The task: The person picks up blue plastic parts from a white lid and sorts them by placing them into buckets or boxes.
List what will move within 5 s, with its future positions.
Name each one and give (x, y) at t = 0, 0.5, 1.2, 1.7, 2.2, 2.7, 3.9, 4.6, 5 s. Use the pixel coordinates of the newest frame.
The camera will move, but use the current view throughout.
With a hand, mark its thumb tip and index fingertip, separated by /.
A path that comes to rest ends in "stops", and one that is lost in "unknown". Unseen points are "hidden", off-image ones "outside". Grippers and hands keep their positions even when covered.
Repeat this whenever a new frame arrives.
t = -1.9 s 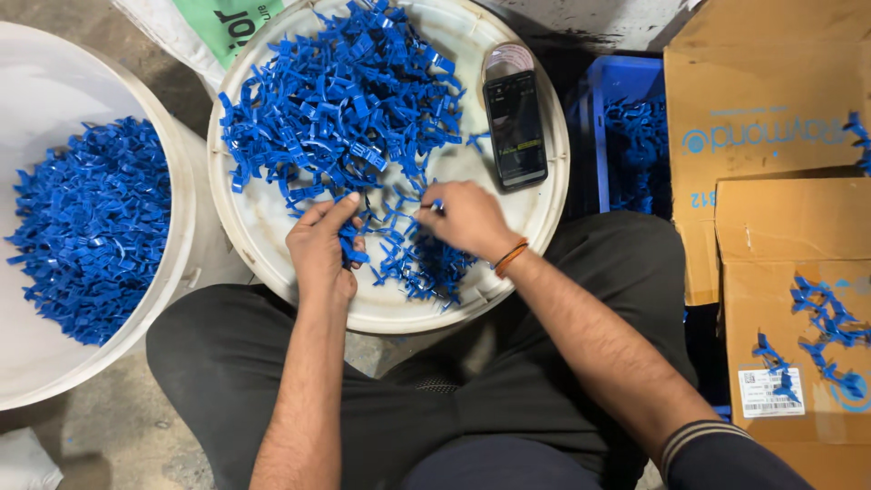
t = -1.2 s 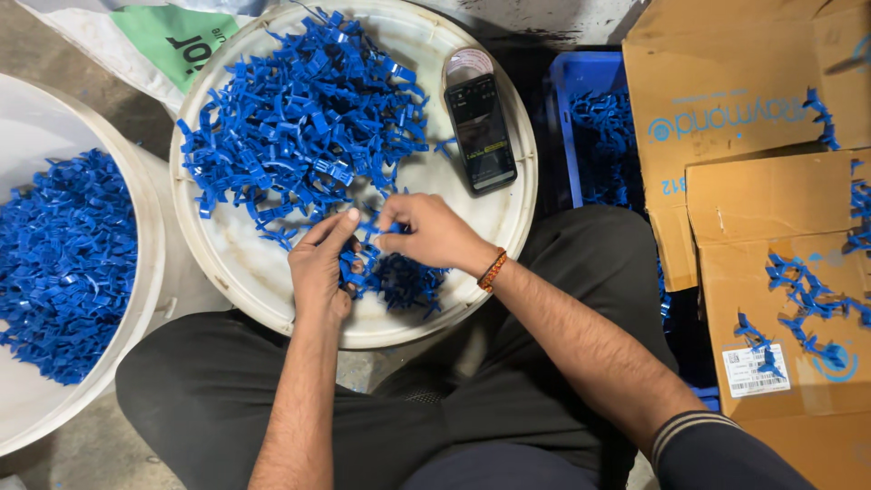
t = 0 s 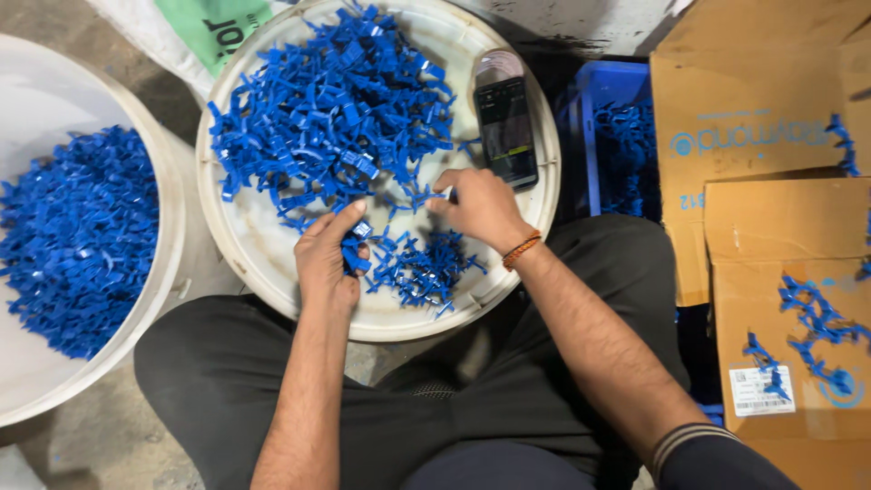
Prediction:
handful of blue plastic parts: (354, 250) (363, 256) (356, 251) (355, 251) (369, 253) (373, 250) (353, 246) stops
left hand: (358, 207)/(354, 212) (369, 208)/(360, 216) (354, 204)/(355, 210) (350, 216)/(357, 220) (372, 213)/(374, 221) (363, 219)/(390, 218) (349, 214)/(355, 214) (355, 220)/(361, 211) (358, 210)/(360, 219)
right hand: (430, 206)/(439, 187) (500, 211)/(502, 152) (438, 197)/(437, 178) (424, 207)/(421, 205) (404, 204)/(411, 210) (402, 221)/(390, 198) (403, 207)/(415, 187) (412, 206)/(426, 185) (416, 203)/(425, 203)

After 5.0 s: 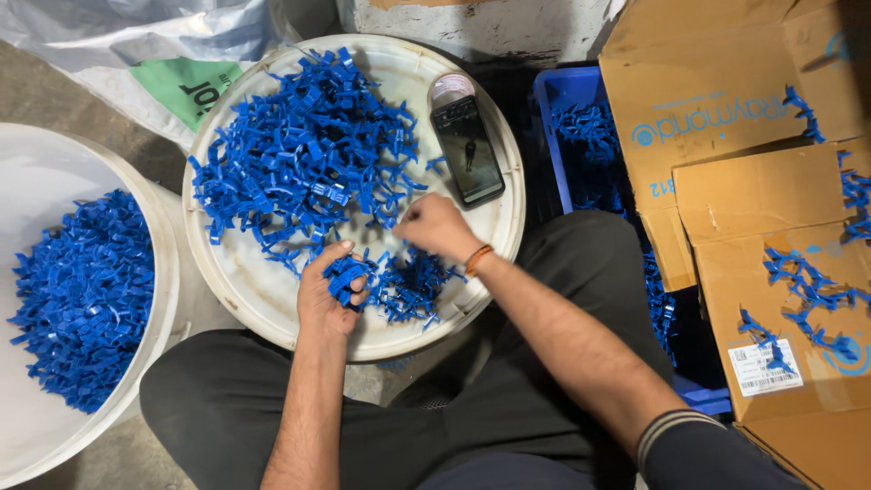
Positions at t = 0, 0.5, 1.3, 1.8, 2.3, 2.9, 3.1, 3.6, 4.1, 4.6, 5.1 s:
handful of blue plastic parts: (344, 278) (344, 279) (349, 273) (343, 264) (354, 277) (347, 277) (344, 277) (341, 275) (359, 277) (365, 280) (303, 291)
small blue plastic part: (406, 218) (386, 250) hidden hidden hidden hidden hidden hidden hidden hidden hidden
left hand: (344, 242)/(346, 250) (339, 234)/(341, 243) (344, 237)/(340, 247) (361, 249)/(356, 252) (354, 244)/(352, 254) (344, 241)/(347, 250) (337, 240)/(347, 249) (334, 239)/(345, 246) (345, 243)/(363, 248) (345, 249)/(361, 248) (282, 259)/(301, 259)
right hand: (399, 230)/(409, 229) (399, 252)/(384, 251) (411, 258)/(407, 246) (386, 271)/(401, 265) (479, 218)/(470, 180) (458, 190)/(449, 163) (412, 216)/(420, 203) (407, 201)/(407, 208) (423, 164)/(388, 194) (359, 227)/(330, 210) (386, 230)/(396, 214)

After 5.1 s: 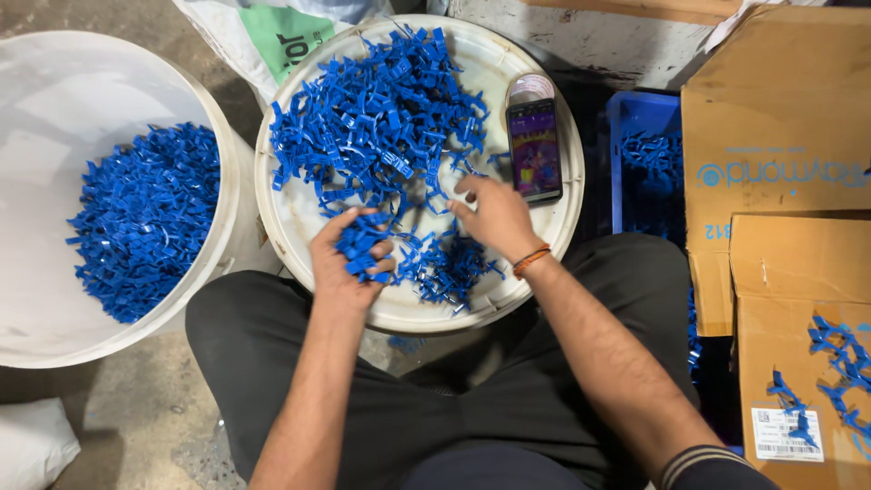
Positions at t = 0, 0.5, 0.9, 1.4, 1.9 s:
small blue plastic part: (435, 193) (444, 192) (436, 203) (416, 236) (422, 242)
left hand: (351, 210)/(367, 215) outside/(56, 208) (351, 210)/(360, 201) (416, 219)/(417, 230) (415, 223)/(424, 238)
right hand: (448, 207)/(460, 195) (448, 214)/(461, 205) (449, 217)/(451, 212) (434, 261)/(432, 238) (426, 253)/(429, 246)

